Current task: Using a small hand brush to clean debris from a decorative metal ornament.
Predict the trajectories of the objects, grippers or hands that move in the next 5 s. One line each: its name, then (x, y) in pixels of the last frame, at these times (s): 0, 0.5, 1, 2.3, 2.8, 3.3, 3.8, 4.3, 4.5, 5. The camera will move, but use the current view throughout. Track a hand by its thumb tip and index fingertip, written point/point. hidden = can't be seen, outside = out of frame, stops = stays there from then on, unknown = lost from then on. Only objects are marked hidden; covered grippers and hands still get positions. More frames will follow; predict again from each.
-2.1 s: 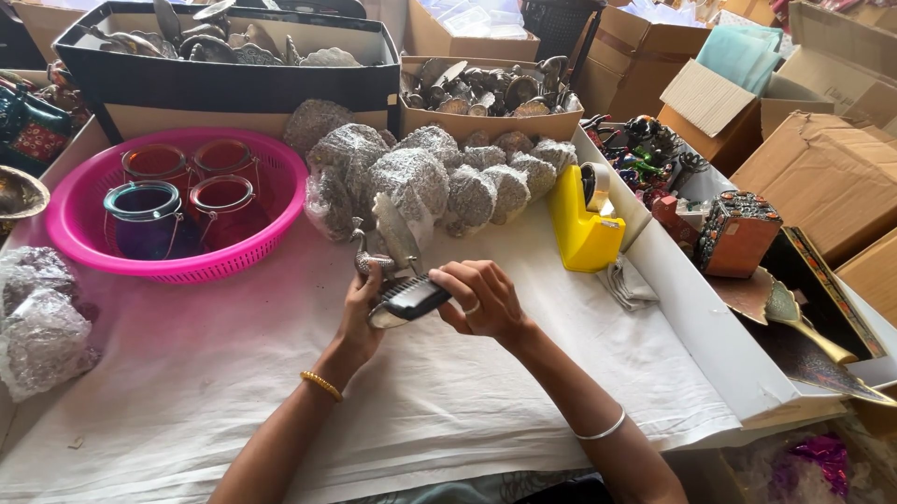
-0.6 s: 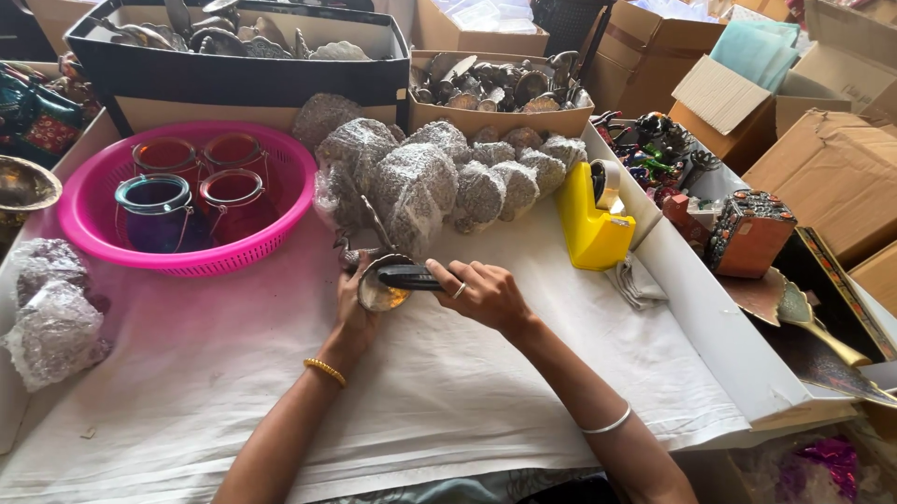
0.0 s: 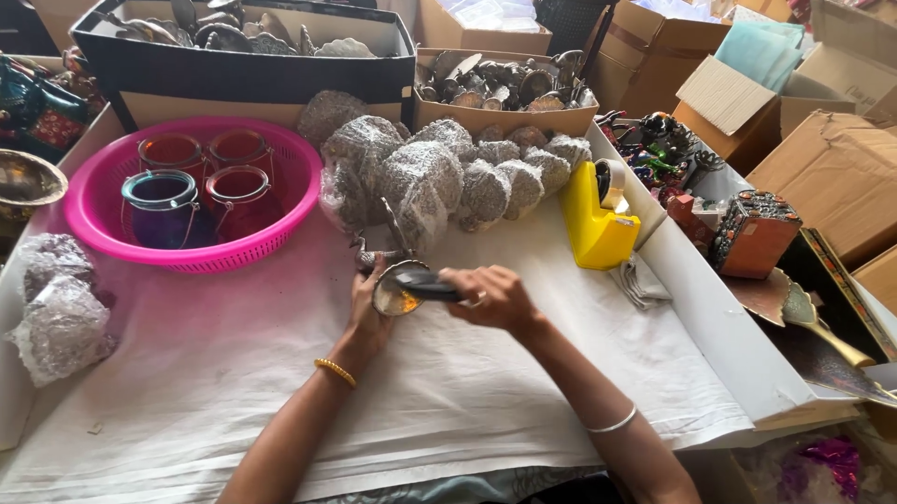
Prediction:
metal peacock ornament: (391, 262) (387, 262) (385, 262) (390, 246) (403, 254) stops
small black hand brush: (432, 286) (414, 279) (398, 306) (463, 312) (512, 244) (437, 265) (440, 274) stops
left hand: (376, 256)/(386, 259) (374, 262)/(384, 257) (368, 253)/(390, 257) (405, 271)/(382, 251) (417, 289)/(398, 255) (414, 286)/(406, 248) stops
right hand: (440, 296)/(448, 276) (419, 293)/(429, 262) (432, 301)/(414, 289) (487, 306)/(471, 287) (535, 228)/(528, 237) (444, 274)/(445, 256) (448, 283)/(448, 268) (447, 288)/(449, 276) (451, 287)/(450, 274) (455, 281)/(451, 270)

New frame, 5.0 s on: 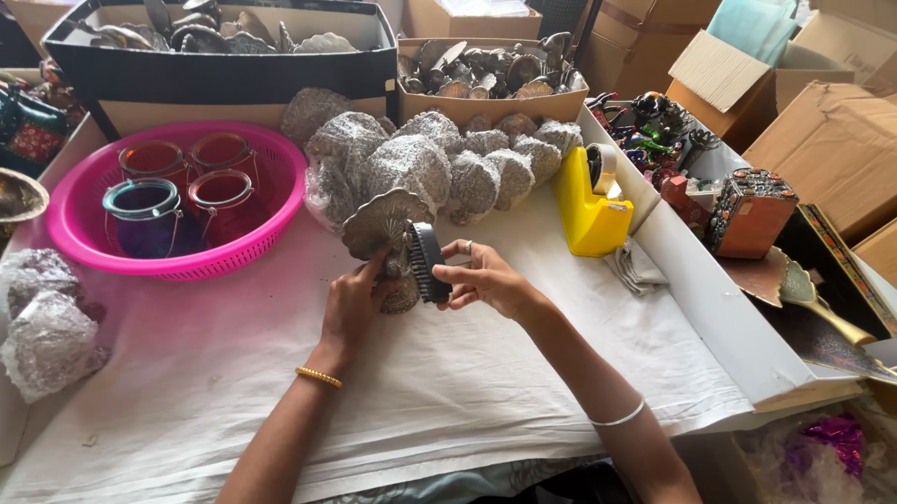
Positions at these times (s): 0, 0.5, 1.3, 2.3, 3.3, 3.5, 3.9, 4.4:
small black hand brush: (428, 263) (427, 269) (427, 275) (427, 268) (430, 262) (432, 262) (462, 212) (425, 242)
left hand: (401, 281)/(391, 242) (398, 282)/(390, 243) (400, 285)/(393, 242) (395, 278)/(370, 234) (398, 280)/(369, 232) (398, 280)/(366, 232) (398, 278)/(361, 237) (405, 303)/(373, 232)
right hand: (440, 270)/(438, 259) (435, 278)/(428, 262) (436, 282)/(429, 277) (436, 283)/(430, 248) (437, 273)/(431, 241) (438, 272)/(428, 236) (480, 225)/(486, 201) (444, 264)/(439, 229)

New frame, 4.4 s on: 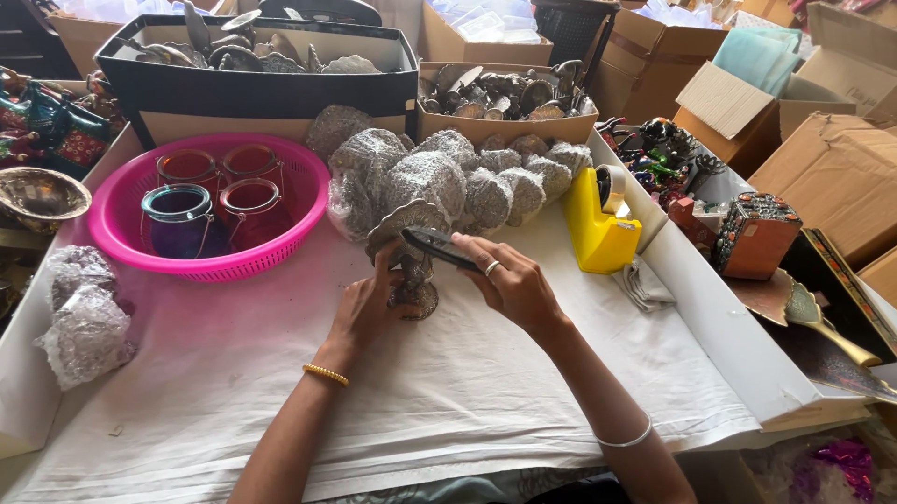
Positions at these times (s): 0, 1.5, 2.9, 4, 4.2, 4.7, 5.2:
small black hand brush: (442, 249) (427, 272) (432, 268) (446, 273) (444, 280) (431, 289) (418, 288)
left hand: (418, 310)/(390, 239) (445, 309)/(389, 234) (440, 306)/(380, 230) (420, 294)/(376, 232) (420, 292)/(377, 231) (410, 300)/(379, 225) (387, 266)/(379, 227)
right hand: (459, 271)/(456, 237) (447, 290)/(434, 268) (449, 287)/(443, 265) (474, 269)/(477, 258) (470, 271)/(472, 267) (463, 277)/(463, 276) (456, 287)/(446, 282)

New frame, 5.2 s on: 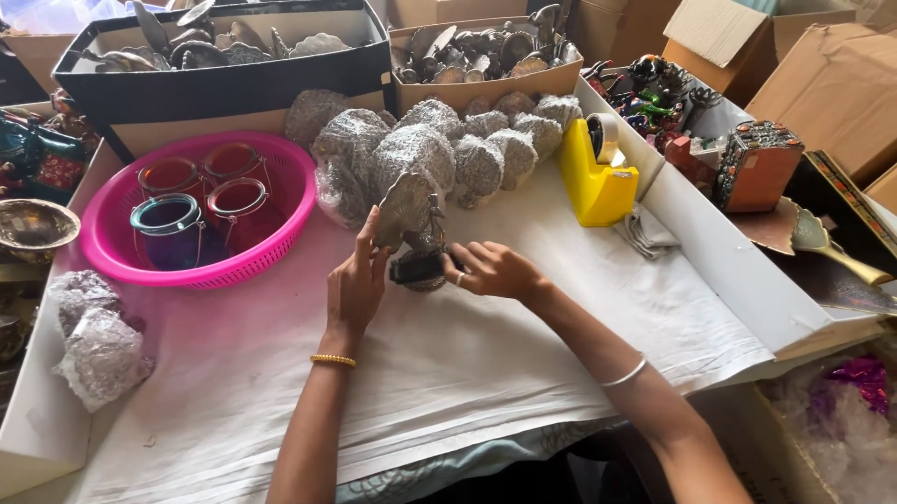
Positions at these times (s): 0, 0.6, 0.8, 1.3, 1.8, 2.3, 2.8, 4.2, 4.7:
small black hand brush: (421, 266) (416, 264) (440, 263) (460, 252) (466, 254) (459, 258) (445, 261) (459, 260) (457, 273)
left hand: (386, 248)/(372, 210) (390, 247)/(374, 212) (391, 248)/(377, 211) (390, 248)/(376, 211) (387, 250)/(369, 214) (388, 249)/(371, 213) (389, 251)/(370, 213) (394, 248)/(381, 230) (382, 240)/(372, 219)
right hand: (458, 260)/(448, 257) (451, 263)/(444, 260) (470, 249)/(473, 251) (483, 245)/(480, 238) (484, 251)/(472, 244) (471, 254)/(470, 268) (450, 260)/(453, 274) (458, 270)/(457, 240) (472, 281)/(458, 257)

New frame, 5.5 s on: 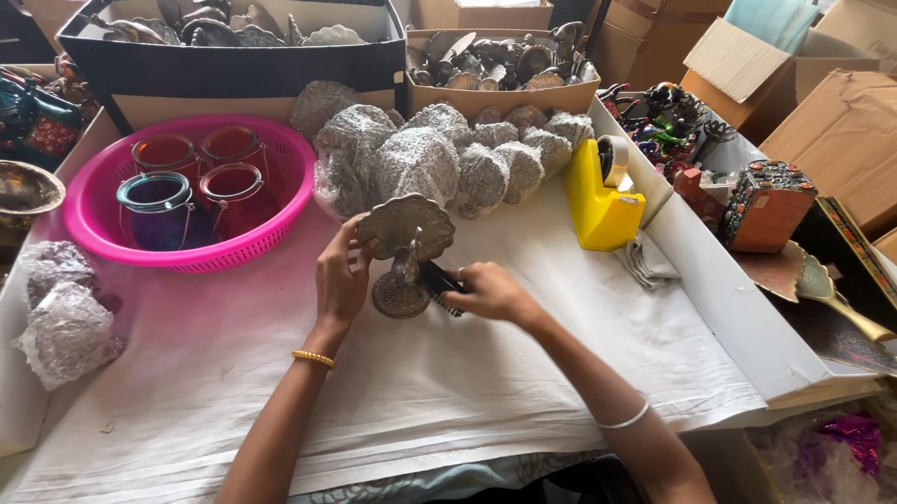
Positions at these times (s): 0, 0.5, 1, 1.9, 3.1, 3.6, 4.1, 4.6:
small black hand brush: (440, 287) (471, 244) (416, 303) (426, 284) (422, 287) (471, 257) (422, 284) (430, 299)
left hand: (375, 238)/(367, 213) (430, 283)/(329, 221) (380, 267)/(378, 231) (397, 268)/(395, 238) (398, 264)/(395, 246) (374, 246)/(377, 229) (384, 246)/(377, 240) (394, 250)/(384, 247)
right hand: (449, 296)/(444, 280) (475, 263)/(491, 244) (444, 278)/(431, 271) (454, 274)/(461, 262) (452, 278)/(453, 266) (484, 253)/(487, 232) (423, 297)/(434, 267) (429, 309)/(431, 270)

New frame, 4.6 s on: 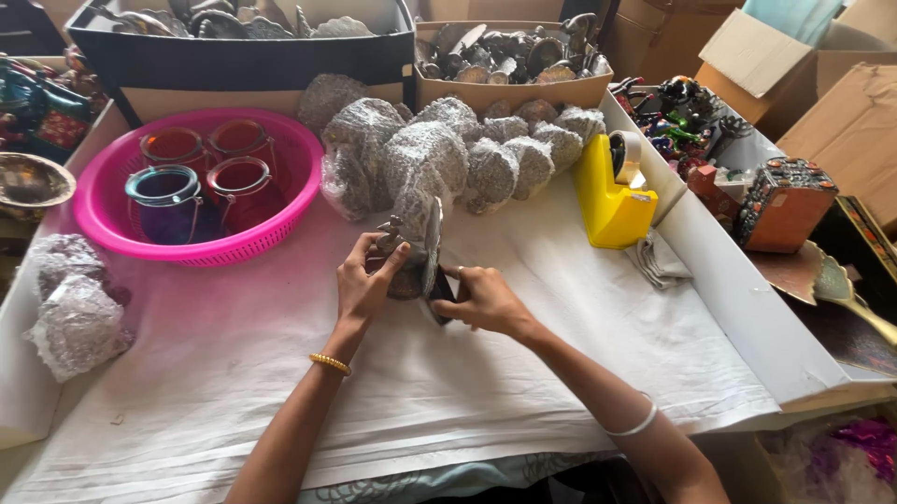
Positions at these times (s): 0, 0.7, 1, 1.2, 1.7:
metal peacock ornament: (415, 255) (418, 268) (414, 270) stops
small black hand brush: (440, 295) (448, 283) (459, 275) stops
left hand: (405, 246)/(394, 242) (403, 251)/(401, 237) (400, 253)/(402, 227) stops
right hand: (439, 305)/(441, 266) (445, 297)/(451, 279) (456, 291)/(454, 267) (466, 302)/(448, 270) (456, 295)/(457, 277)

